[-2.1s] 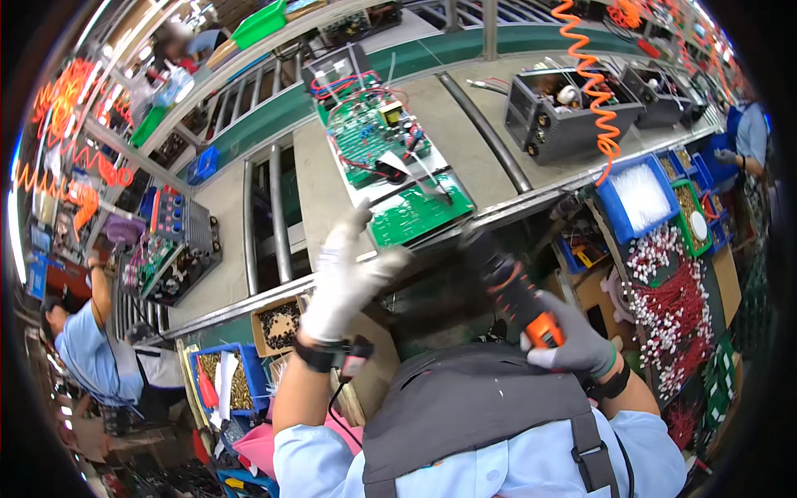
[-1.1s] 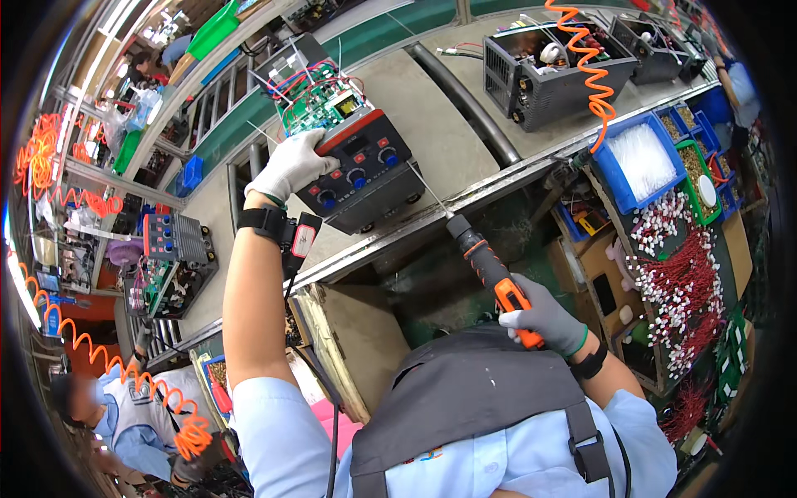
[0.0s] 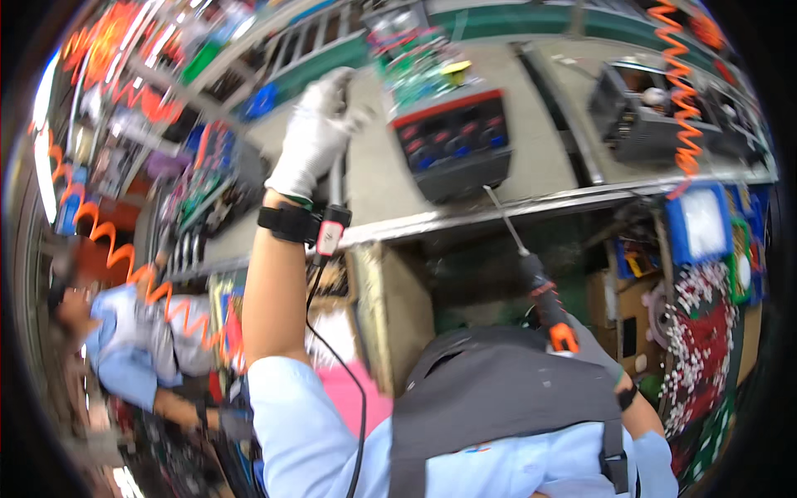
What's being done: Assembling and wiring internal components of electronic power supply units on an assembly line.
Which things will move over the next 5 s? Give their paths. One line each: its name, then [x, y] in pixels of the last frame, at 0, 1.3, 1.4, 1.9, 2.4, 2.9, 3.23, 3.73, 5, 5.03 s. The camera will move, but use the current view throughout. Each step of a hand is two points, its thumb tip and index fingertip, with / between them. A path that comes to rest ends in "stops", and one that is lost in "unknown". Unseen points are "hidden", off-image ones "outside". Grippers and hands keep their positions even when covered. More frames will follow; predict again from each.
power supply unit with red-trimmed panel and blue knobs: [442, 118] [442, 118] [442, 118] [442, 118] [442, 118] [442, 118] [450, 106] [456, 106] [452, 129] [454, 133]
orange and black cordless screwdriver: [548, 305] [503, 313] [498, 313] [498, 310] [496, 302] [479, 292] [465, 296] [466, 294] [712, 310] [712, 310]
left hand: [363, 110]/[350, 83] [367, 226]/[372, 231] [372, 227]/[385, 232] [366, 237]/[375, 237] [426, 189]/[439, 196] [434, 188]/[447, 194] [423, 197]/[425, 173] [429, 192]/[428, 180] [478, 196]/[471, 199] [491, 201]/[482, 201]
right hand: [547, 357]/[548, 318] [523, 364]/[519, 315] [520, 366]/[516, 314] [524, 360]/[520, 303] [497, 362]/[504, 315] [473, 342]/[482, 306] [462, 335]/[460, 309] [451, 348]/[462, 316] [670, 198]/[675, 200] [669, 196]/[673, 199]

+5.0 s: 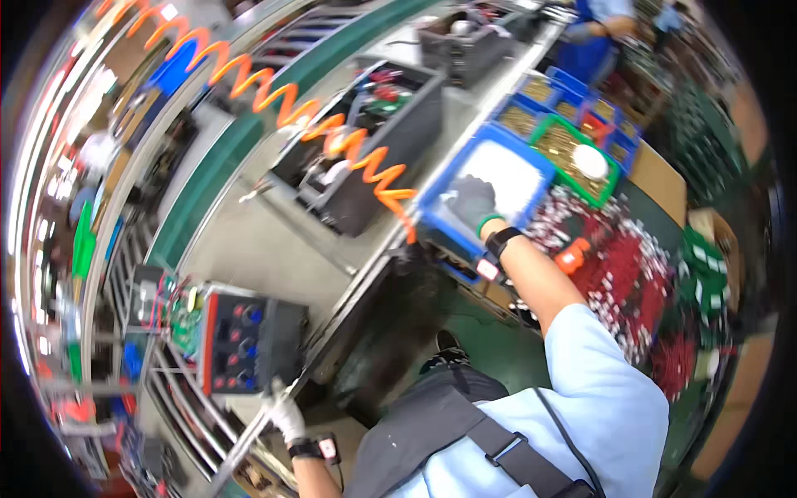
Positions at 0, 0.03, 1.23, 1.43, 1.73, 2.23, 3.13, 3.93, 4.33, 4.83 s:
power supply unit with red-trimmed panel and blue knobs: [224, 336] [226, 341] [234, 285] [232, 282] [231, 287] [244, 280] stops
white cable tie: hidden hidden [223, 282] [212, 269] [216, 311] hidden hidden hidden [284, 306] [294, 305]
left hand: [273, 376]/[275, 376] [281, 374]/[281, 372] [211, 361]/[201, 357] [233, 353]/[233, 354] [233, 354]/[232, 356] [264, 329]/[261, 323] [279, 309]/[276, 302] [278, 315]/[279, 319] [279, 314]/[280, 320] [287, 303]/[276, 295]
right hand: [450, 200]/[459, 192] [448, 197]/[458, 192] [213, 265]/[221, 260] [200, 253]/[210, 248] [220, 307]/[231, 301] [278, 302]/[277, 290] [285, 300]/[287, 295] [290, 295]/[286, 289] [292, 297]/[287, 291] [302, 318]/[299, 313]

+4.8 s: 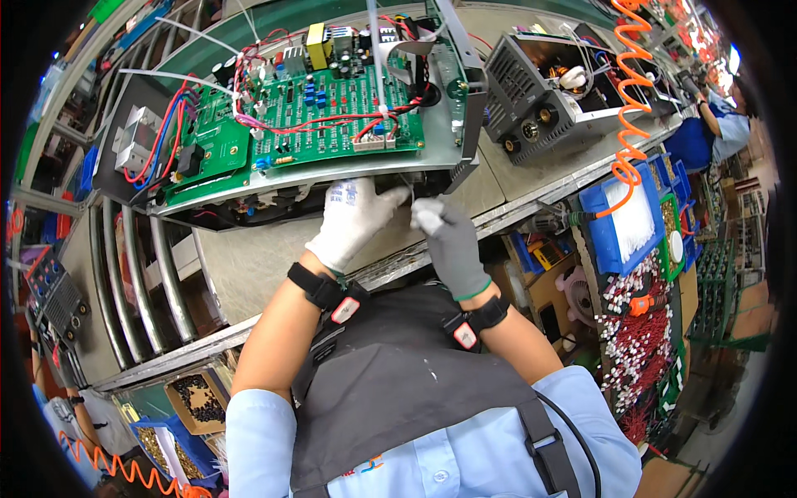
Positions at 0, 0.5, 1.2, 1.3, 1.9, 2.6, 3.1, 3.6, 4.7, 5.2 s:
power supply unit with red-trimmed panel and blue knobs: [299, 131] [299, 131] [210, 190] [207, 188] [94, 291] stops
open gray power supply chassis with red capacitors: [563, 97] [563, 97] [563, 97] [563, 97] [548, 91] [408, 112] [393, 123] [393, 123] [393, 123] [395, 145]
left hand: [403, 188]/[383, 170] [397, 181]/[385, 179] [336, 344]/[335, 313] [352, 336]/[359, 307] [539, 144]/[530, 120] [314, 230]/[312, 215] [304, 130]/[323, 105] [340, 147]/[376, 122] [314, 144]/[319, 150] [319, 155]/[319, 153]
right hand: [418, 220]/[411, 211] [428, 204]/[419, 210] [324, 173]/[321, 168] [314, 186]/[313, 174] [452, 218]/[474, 196] [381, 109]/[387, 86] [436, 163]/[443, 160] [414, 157]/[411, 155] [438, 28]/[413, 14] [504, 63]/[505, 46]

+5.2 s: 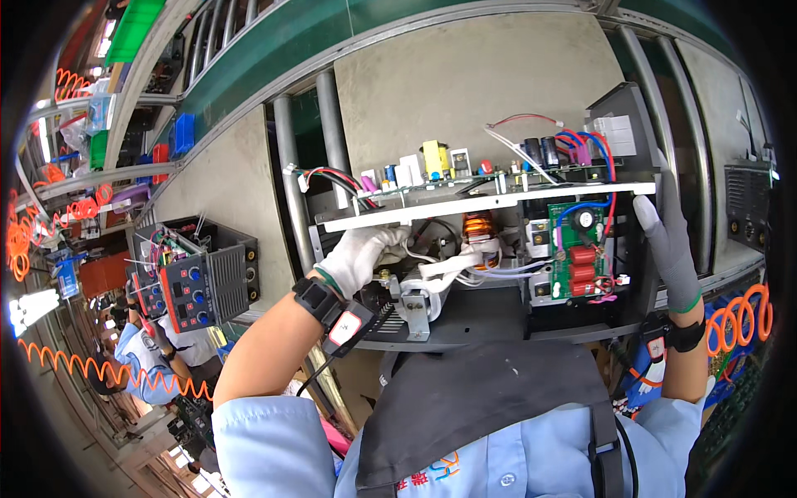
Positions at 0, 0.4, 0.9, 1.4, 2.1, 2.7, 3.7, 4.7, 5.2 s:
open gray power supply chassis with red capacitors: [486, 243] [485, 245] [487, 243] [483, 247] [477, 225] stops
left hand: [408, 233]/[409, 227] [409, 231]/[412, 227] [403, 228]/[410, 230] [405, 239]/[399, 229] [434, 218]/[425, 219] [459, 263]/[456, 252] [507, 416]/[507, 403] [572, 451]/[580, 442] [472, 458]/[492, 432]
right hand: [639, 198]/[655, 153] [636, 197]/[654, 153] [636, 201]/[654, 154] [633, 195]/[646, 149] [462, 211]/[420, 145] [542, 266]/[532, 260] [600, 483]/[597, 481] unknown

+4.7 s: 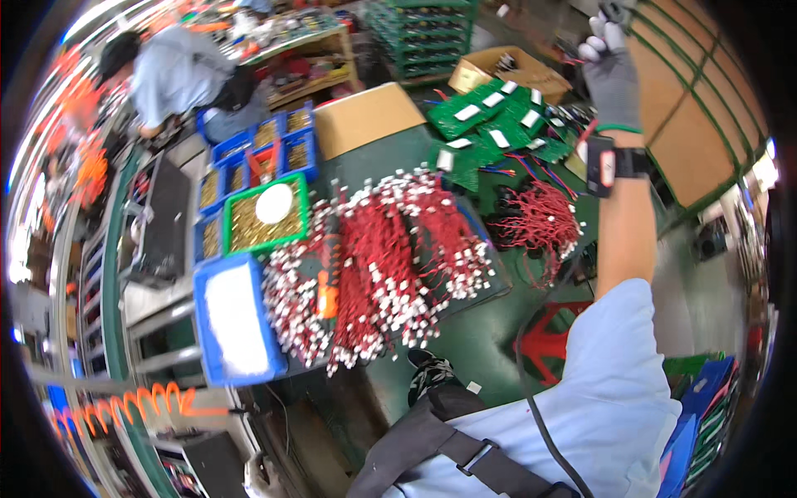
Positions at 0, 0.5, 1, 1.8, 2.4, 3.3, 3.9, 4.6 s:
thin red wire with white connector: [575, 61] hidden hidden hidden hidden outside hidden hidden
left hand: [266, 463]/[260, 456] outside outside outside/[201, 497] outside outside outside [253, 471]/[249, 463]
right hand: [605, 34]/[591, 24] outside [182, 475]/[183, 475] [197, 494]/[195, 487] [178, 450]/[169, 427] outside/[213, 494] [188, 453]/[173, 446] [269, 237]/[274, 233]

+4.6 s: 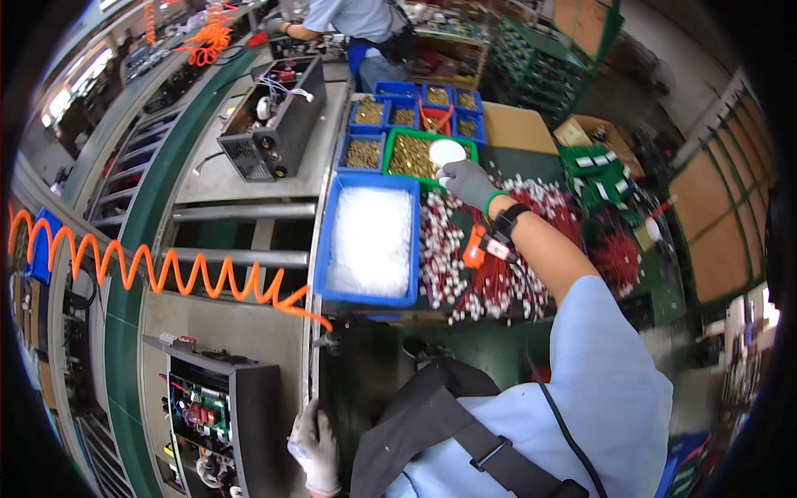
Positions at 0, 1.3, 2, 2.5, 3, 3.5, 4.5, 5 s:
pneumatic screwdriver with orange coiled hose: [329, 342] [329, 342] [336, 341] [143, 412] [137, 383] [131, 450] [137, 400] [145, 457]
left hand: [319, 416]/[316, 405] [367, 334]/[385, 314] [316, 478]/[325, 462] [222, 474]/[230, 457] [217, 467]/[224, 461] [211, 468]/[219, 456] [217, 454]/[214, 453] [219, 449]/[214, 451]
right hand: [439, 180]/[439, 179] [390, 305]/[377, 299] [334, 349]/[325, 334] [138, 410]/[101, 367] [134, 386]/[113, 362] [151, 462]/[113, 428] [153, 440]/[133, 430] [167, 474]/[153, 471]

